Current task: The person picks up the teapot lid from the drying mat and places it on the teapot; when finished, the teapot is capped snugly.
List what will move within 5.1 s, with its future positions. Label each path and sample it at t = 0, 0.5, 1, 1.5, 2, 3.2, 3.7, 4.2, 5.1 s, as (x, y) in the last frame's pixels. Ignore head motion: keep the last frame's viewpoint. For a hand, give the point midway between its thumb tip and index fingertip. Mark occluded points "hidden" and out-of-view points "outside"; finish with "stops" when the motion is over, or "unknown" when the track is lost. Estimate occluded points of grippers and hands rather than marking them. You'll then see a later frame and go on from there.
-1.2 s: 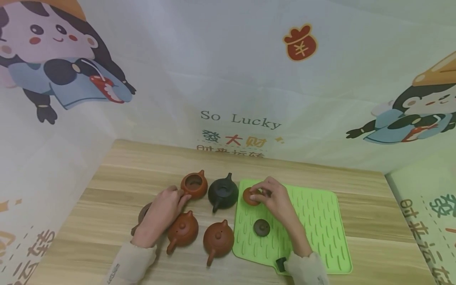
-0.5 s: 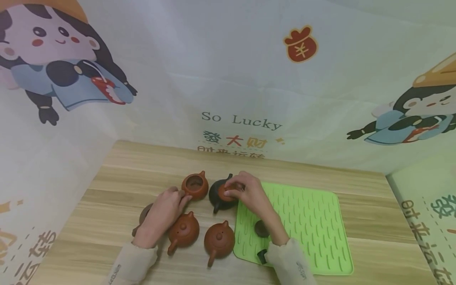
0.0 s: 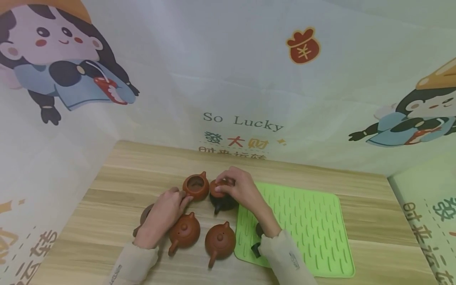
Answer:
red clay teapot lid: (218, 188) (208, 184) (200, 183) stops
left hand: (187, 196) (186, 196) (187, 196) (187, 195) (187, 196) (170, 191) (147, 220) (146, 225) (146, 224)
right hand: (211, 183) (201, 179) (195, 178) (190, 178) (189, 179) (211, 177) (261, 206) (256, 221) (252, 224)

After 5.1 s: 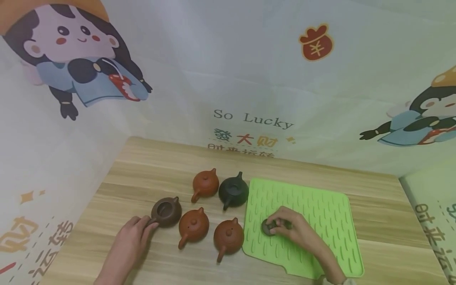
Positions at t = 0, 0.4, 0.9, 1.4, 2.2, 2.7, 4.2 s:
dark brown teapot lid: (269, 227) (265, 223) (245, 218) (214, 214) (189, 214) (180, 211) (167, 209)
right hand: (260, 221) (255, 218) (237, 213) (209, 211) (185, 211) (177, 207) (166, 203)

